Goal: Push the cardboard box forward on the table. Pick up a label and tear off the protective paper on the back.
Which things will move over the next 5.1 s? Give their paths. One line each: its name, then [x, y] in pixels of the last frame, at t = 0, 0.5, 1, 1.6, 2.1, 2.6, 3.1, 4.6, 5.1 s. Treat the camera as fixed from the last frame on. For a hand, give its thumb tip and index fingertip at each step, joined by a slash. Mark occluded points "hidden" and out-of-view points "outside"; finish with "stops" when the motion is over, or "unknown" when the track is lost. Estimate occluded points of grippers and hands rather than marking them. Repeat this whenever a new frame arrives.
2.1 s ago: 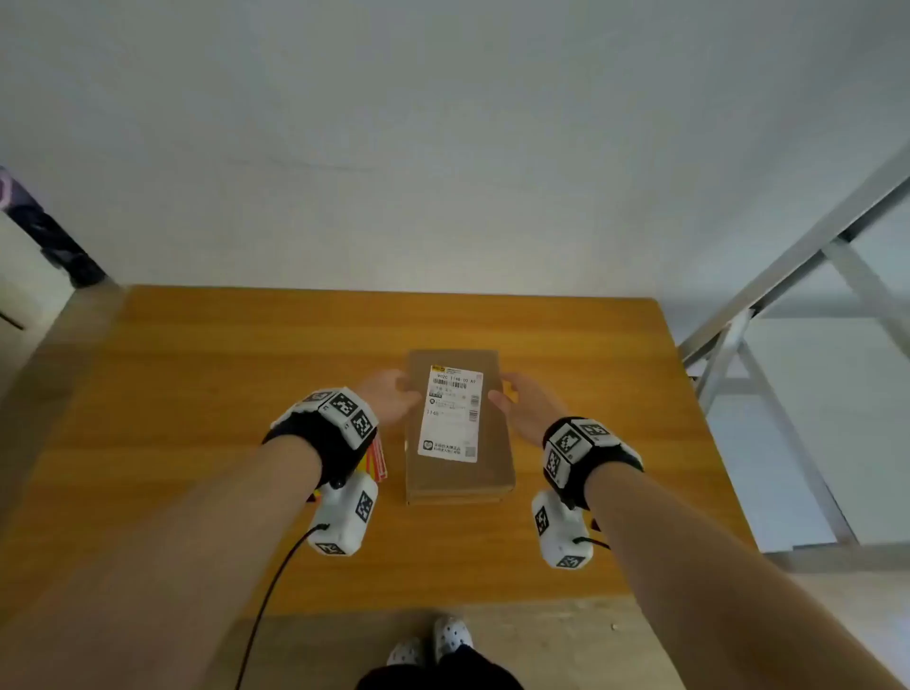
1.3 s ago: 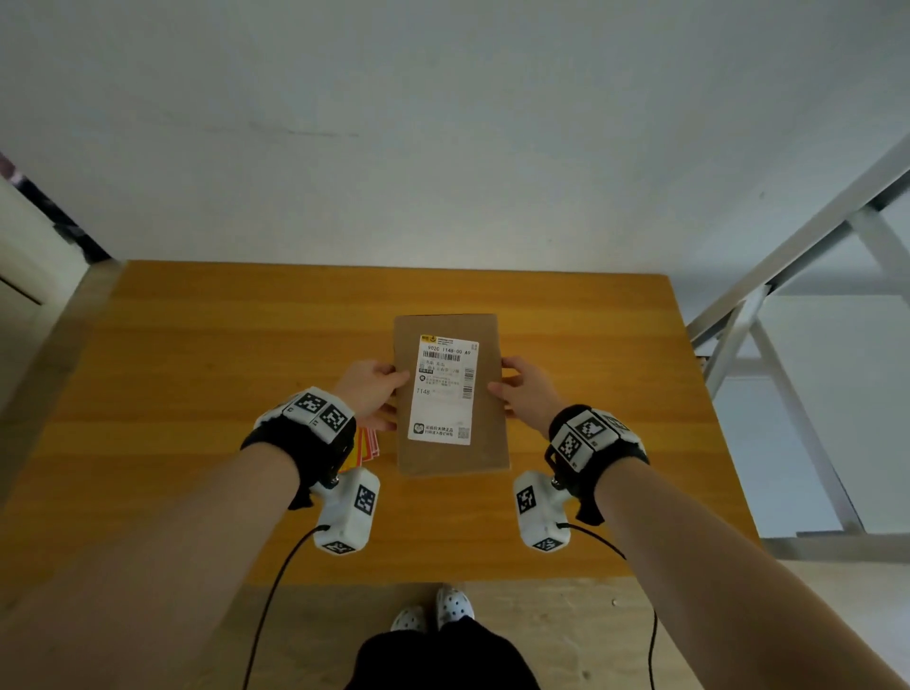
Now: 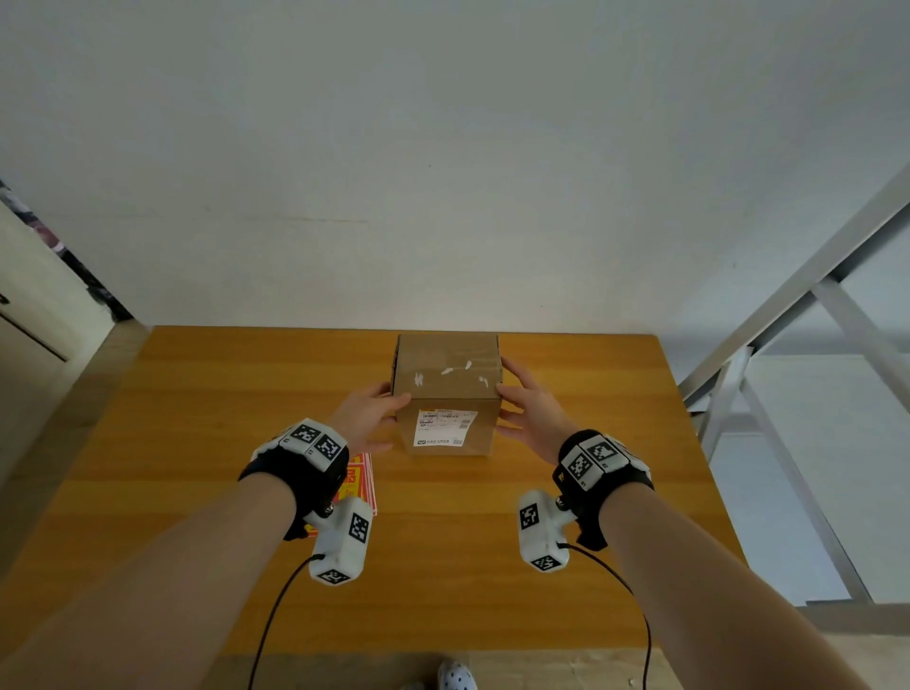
yellow and red fragile label: [348, 487] [348, 487] [348, 487] [348, 487] [348, 487] [342, 497] [330, 497] [328, 473] [350, 451]
left hand: [413, 401]/[411, 391] [388, 396]/[385, 370] [272, 416]/[281, 395] [248, 500]/[264, 479] [275, 526]/[301, 488] [285, 539]/[308, 502] [272, 528]/[296, 487] [318, 407]/[321, 405] [325, 485]/[338, 473]
right hand: [496, 389]/[496, 357] [499, 368]/[511, 337] [413, 382]/[416, 343] [332, 486]/[335, 453] [341, 522]/[353, 480] [337, 500]/[359, 471] [340, 496]/[345, 488] [328, 418]/[322, 406] [366, 475]/[372, 454]

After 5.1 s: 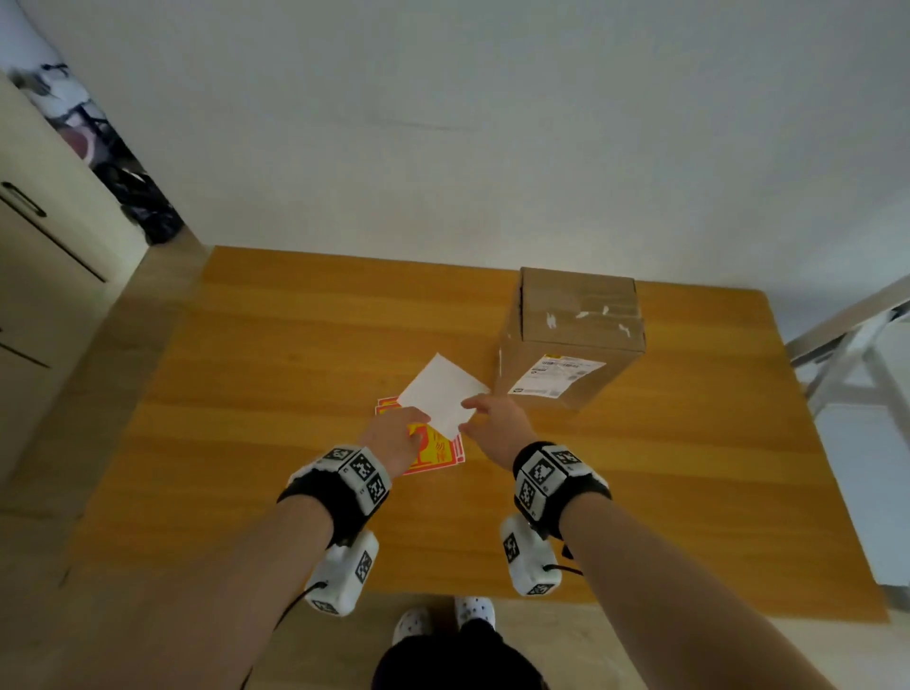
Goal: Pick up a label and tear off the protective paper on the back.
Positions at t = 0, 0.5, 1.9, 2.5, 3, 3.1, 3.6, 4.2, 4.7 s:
yellow and red fragile label: [442, 394] [441, 391] [406, 334] [410, 385] [410, 410] [407, 417] [418, 407] [421, 417] [452, 393]
white backing paper: hidden hidden hidden hidden hidden hidden hidden [414, 415] [380, 413]
left hand: [418, 427]/[427, 416] [399, 423]/[412, 407] [404, 351]/[407, 349] [415, 358]/[417, 356] [412, 376]/[412, 385] [412, 379]/[410, 388] [407, 378]/[403, 383] [403, 395]/[403, 398] [346, 394]/[348, 398]
right hand: [462, 421]/[464, 399] [445, 436]/[448, 391] [411, 361]/[405, 342] [418, 364]/[403, 362] [426, 370]/[427, 380] [428, 370]/[430, 380] [418, 370]/[409, 387] [432, 385]/[430, 398] [479, 368]/[469, 379]

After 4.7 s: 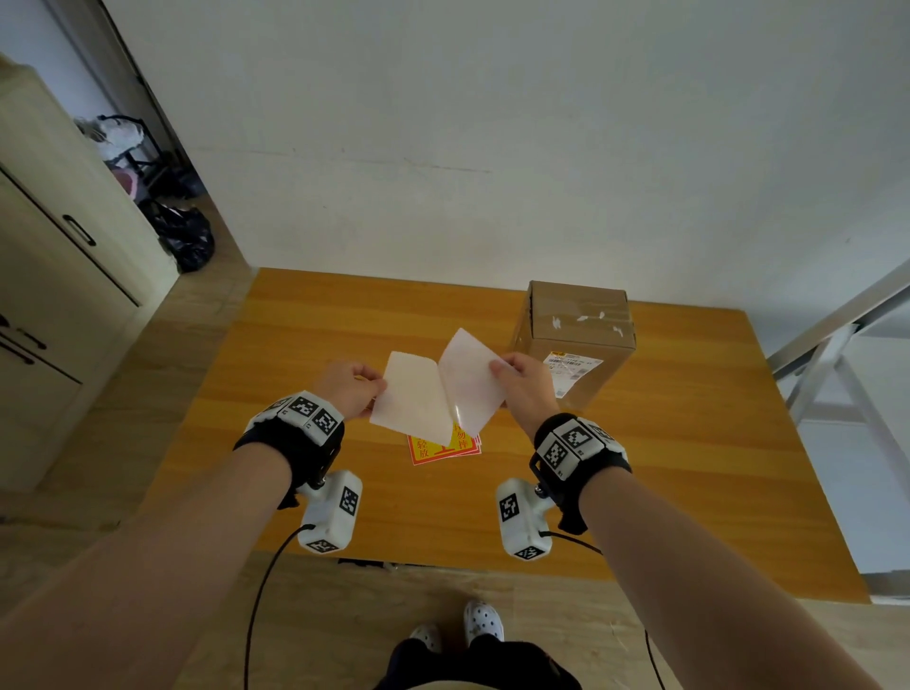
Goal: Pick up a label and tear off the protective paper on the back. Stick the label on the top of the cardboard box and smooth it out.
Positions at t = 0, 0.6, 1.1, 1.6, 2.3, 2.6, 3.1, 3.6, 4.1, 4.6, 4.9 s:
yellow and red fragile label: [473, 381] [483, 397] [488, 392] [502, 348] [542, 303] [576, 290] [582, 306] [579, 311] stops
white backing paper: [412, 398] [419, 426] [418, 489] stops
left hand: [384, 383]/[386, 384] [398, 405]/[401, 405] [462, 390]/[465, 393] [502, 348]/[496, 359] [517, 305]/[514, 307] [542, 305]/[536, 297] [554, 306]/[522, 292] [555, 314]/[524, 304] [555, 318]/[525, 316] [586, 314]/[572, 280] [582, 314]/[570, 280]
right hand: [496, 360]/[488, 370] [498, 376]/[494, 387] [490, 372]/[492, 383] [491, 373]/[496, 358] [571, 317]/[573, 313] [613, 291]/[615, 294] [618, 306]/[614, 319] [614, 312]/[611, 323] [609, 316]/[620, 324] [588, 306]/[594, 278] [586, 307]/[591, 279]

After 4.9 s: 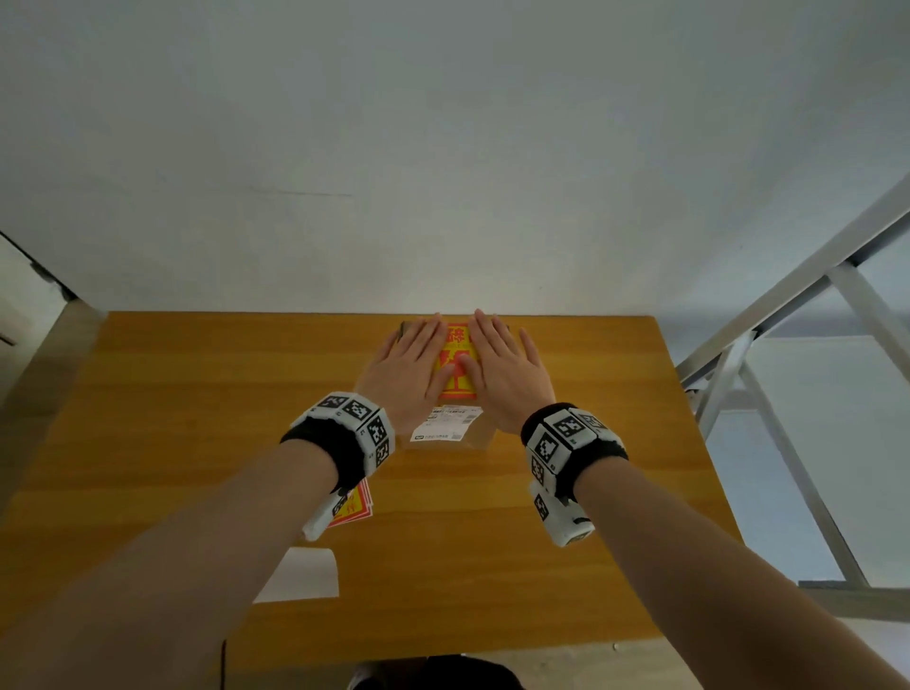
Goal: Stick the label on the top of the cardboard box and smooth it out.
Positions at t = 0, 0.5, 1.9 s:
left hand: [455, 363]/[446, 320] [444, 387]/[439, 335] [446, 405]/[433, 334]
right hand: [461, 354]/[471, 316] [450, 387]/[454, 335] [463, 405]/[472, 342]

